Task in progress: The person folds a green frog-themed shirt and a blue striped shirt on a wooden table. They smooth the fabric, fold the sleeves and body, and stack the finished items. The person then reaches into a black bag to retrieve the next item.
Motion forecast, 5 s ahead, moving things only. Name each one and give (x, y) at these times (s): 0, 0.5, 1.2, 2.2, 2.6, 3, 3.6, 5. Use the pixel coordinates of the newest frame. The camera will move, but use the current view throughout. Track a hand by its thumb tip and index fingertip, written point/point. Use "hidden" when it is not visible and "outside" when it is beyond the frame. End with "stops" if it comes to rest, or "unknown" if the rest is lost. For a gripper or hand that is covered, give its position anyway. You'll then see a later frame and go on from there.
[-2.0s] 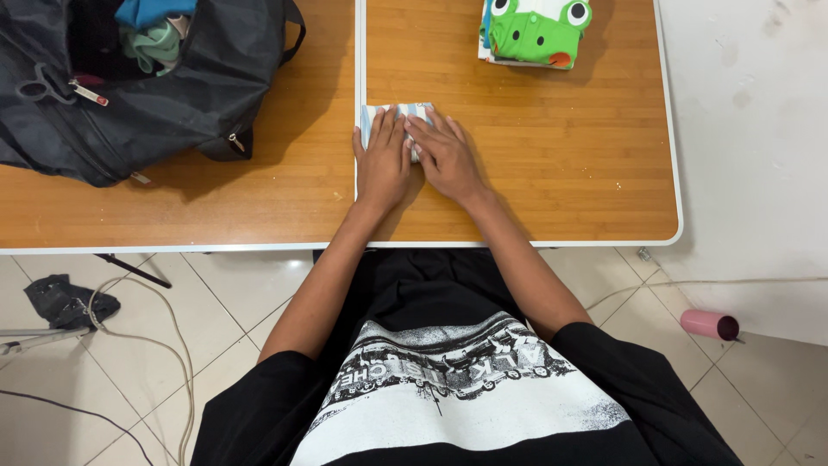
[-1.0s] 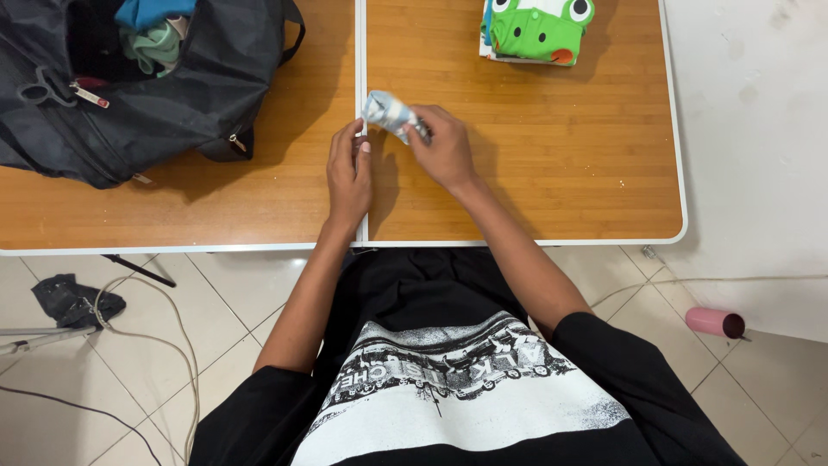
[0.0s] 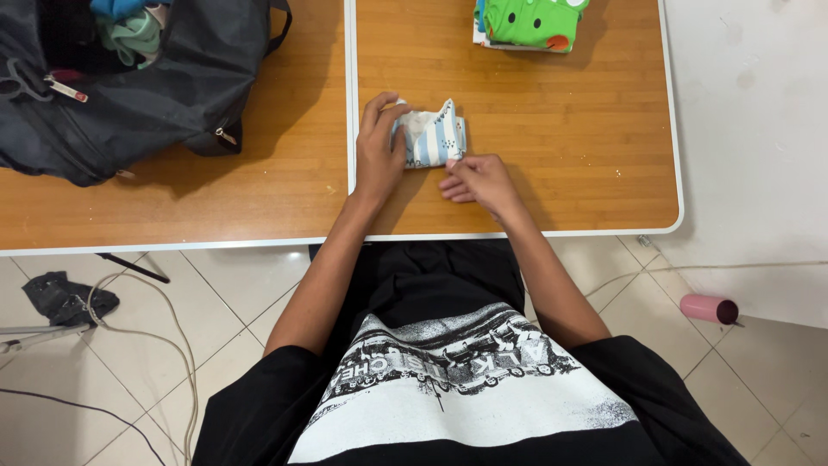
blue and white striped shirt: (428, 137) (426, 133) (434, 132) (431, 129) (431, 130) (428, 132) (430, 128) (447, 131)
left hand: (401, 129)/(408, 109) (405, 132)/(396, 111) (398, 114)/(398, 103) (423, 134)/(419, 107) (428, 136)/(427, 108) (407, 146)/(404, 117) (417, 138)/(413, 108) (424, 120)/(413, 110)
right hand: (450, 158)/(446, 171) (447, 136)/(456, 122) (469, 120)/(472, 122) (429, 138)/(430, 114) (438, 142)/(435, 114) (436, 142)/(435, 113) (436, 141)/(435, 113) (460, 123)/(473, 121)

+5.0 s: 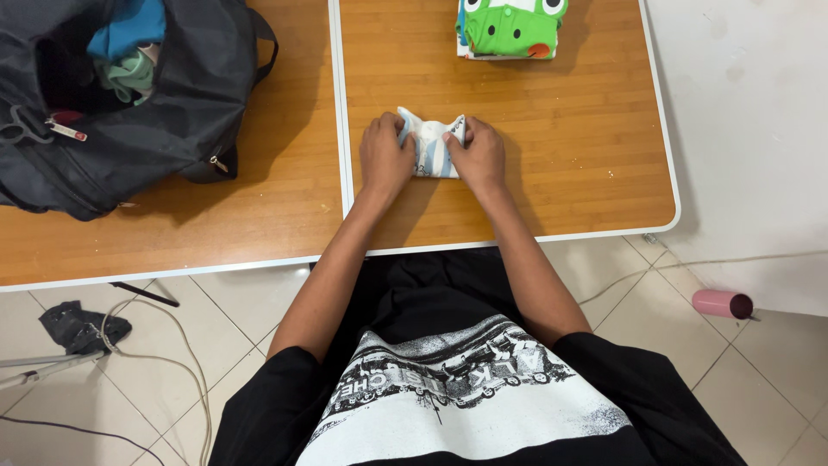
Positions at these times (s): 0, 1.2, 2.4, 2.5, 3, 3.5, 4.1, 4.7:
blue and white striped shirt: (432, 146) (488, 82) outside outside outside stops
left hand: (411, 136)/(399, 127) (439, 99)/(441, 94) (419, 100)/(420, 91) (406, 98)/(407, 90) (378, 99)/(377, 90) (340, 84)/(335, 71) (216, 65)/(214, 62) (155, 65)/(144, 47)
right hand: (447, 136)/(460, 132) (478, 114)/(480, 97) outside outside (399, 88)/(395, 80) (367, 78)/(363, 70) (254, 54)/(247, 50) (186, 42)/(175, 30)

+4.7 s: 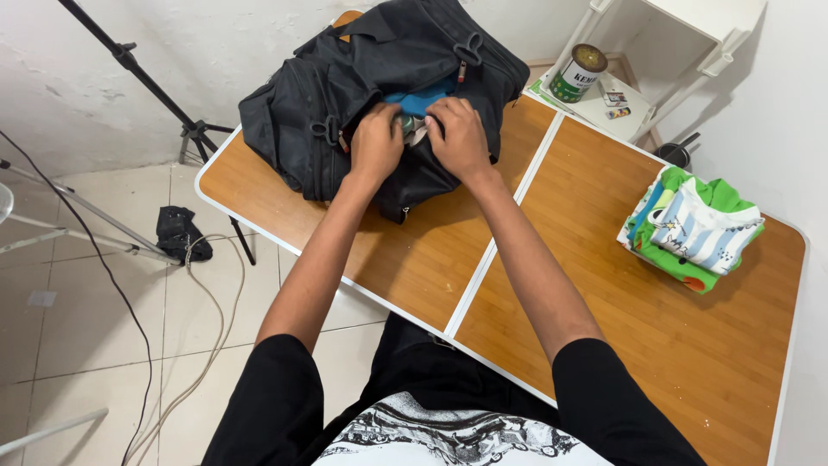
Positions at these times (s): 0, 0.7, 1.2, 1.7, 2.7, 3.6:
yellow patterned baby garment: hidden hidden hidden hidden (437, 119) (459, 114)
left hand: (396, 120)/(398, 107) (392, 52)/(391, 33) (384, 77)/(373, 59) (392, 73)/(377, 49) (475, 148)/(472, 124) (435, 110)/(432, 102)
right hand: (429, 120)/(428, 110) (415, 133)/(416, 125) (417, 138)/(415, 132) (414, 138)/(415, 133) (444, 146)/(448, 129) (476, 120)/(465, 112)

